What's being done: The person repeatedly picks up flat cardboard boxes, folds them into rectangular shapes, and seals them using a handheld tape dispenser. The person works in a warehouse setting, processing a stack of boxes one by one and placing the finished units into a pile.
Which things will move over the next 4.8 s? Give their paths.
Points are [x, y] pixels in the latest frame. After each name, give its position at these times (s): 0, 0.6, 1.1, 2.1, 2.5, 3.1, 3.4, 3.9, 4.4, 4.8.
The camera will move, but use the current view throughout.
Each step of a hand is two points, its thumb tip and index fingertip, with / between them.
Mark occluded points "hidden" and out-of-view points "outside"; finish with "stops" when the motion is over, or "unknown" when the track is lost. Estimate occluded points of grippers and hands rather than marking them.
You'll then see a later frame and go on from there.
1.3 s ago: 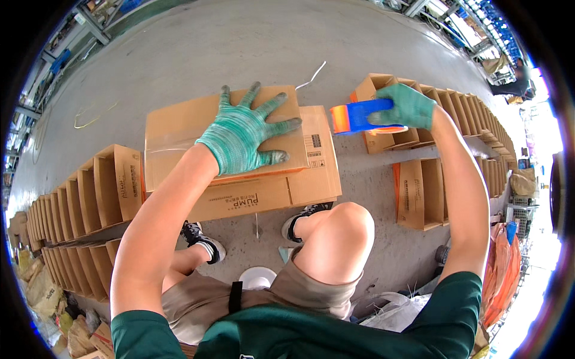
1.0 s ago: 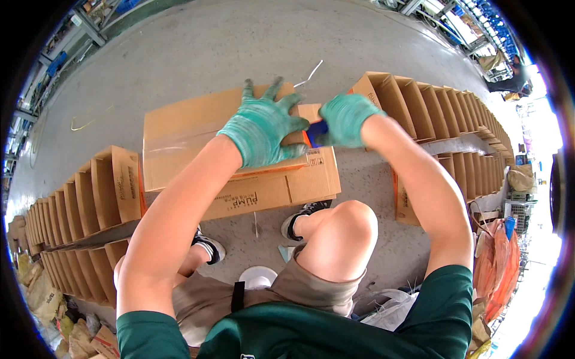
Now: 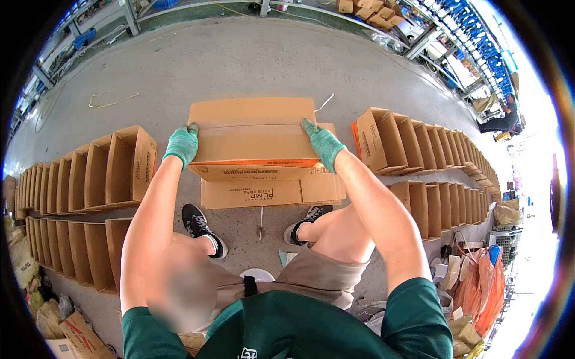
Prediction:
taped cardboard box: [252, 135] [295, 108] [393, 182] [389, 206] [401, 207] [406, 204] stops
blue and orange tape dispenser: [323, 150] [316, 152] [316, 152] [316, 152] [316, 152] [312, 146] [313, 143] [307, 134] [323, 153] [307, 171]
cardboard box with orange stripe: [270, 188] [270, 188] [270, 188] [270, 188] [270, 188] [270, 188] [260, 167] [255, 158] [234, 115] [235, 122]
left hand: [198, 123]/[190, 129] [161, 117]/[174, 107] [240, 110]/[248, 92] [226, 147]/[226, 145] [211, 156]/[210, 155] [195, 159]/[199, 154] [204, 163]/[207, 162] [193, 148]/[189, 145] [150, 136]/[151, 124] [158, 144]/[159, 132]
right hand: [308, 124]/[306, 131] [437, 109]/[395, 94] [413, 232]/[412, 226] [380, 214]/[383, 216] [399, 213]/[411, 211] [330, 156]/[323, 141] [312, 163]/[306, 155] [300, 152]/[299, 144] [306, 167]/[304, 159] [302, 138]/[305, 121]

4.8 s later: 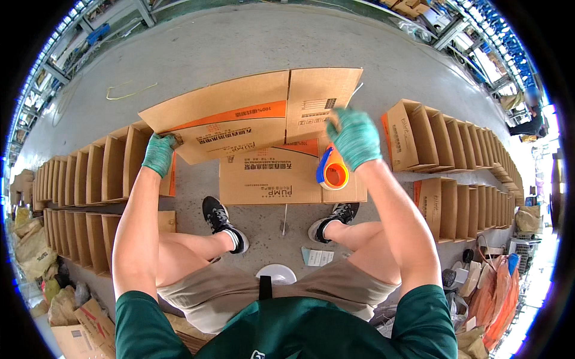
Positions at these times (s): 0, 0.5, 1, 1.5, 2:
cardboard box with orange stripe: [256, 112] [250, 116] [252, 111] [264, 117] [270, 129]
left hand: [173, 137]/[174, 124] [172, 131]/[171, 125] [192, 139]/[187, 122] [197, 126]/[197, 107] [215, 114]/[194, 97]
right hand: [330, 131]/[333, 112] [341, 100]/[327, 77] [334, 97]/[321, 89] [325, 105]/[315, 100] [330, 88]/[328, 78]

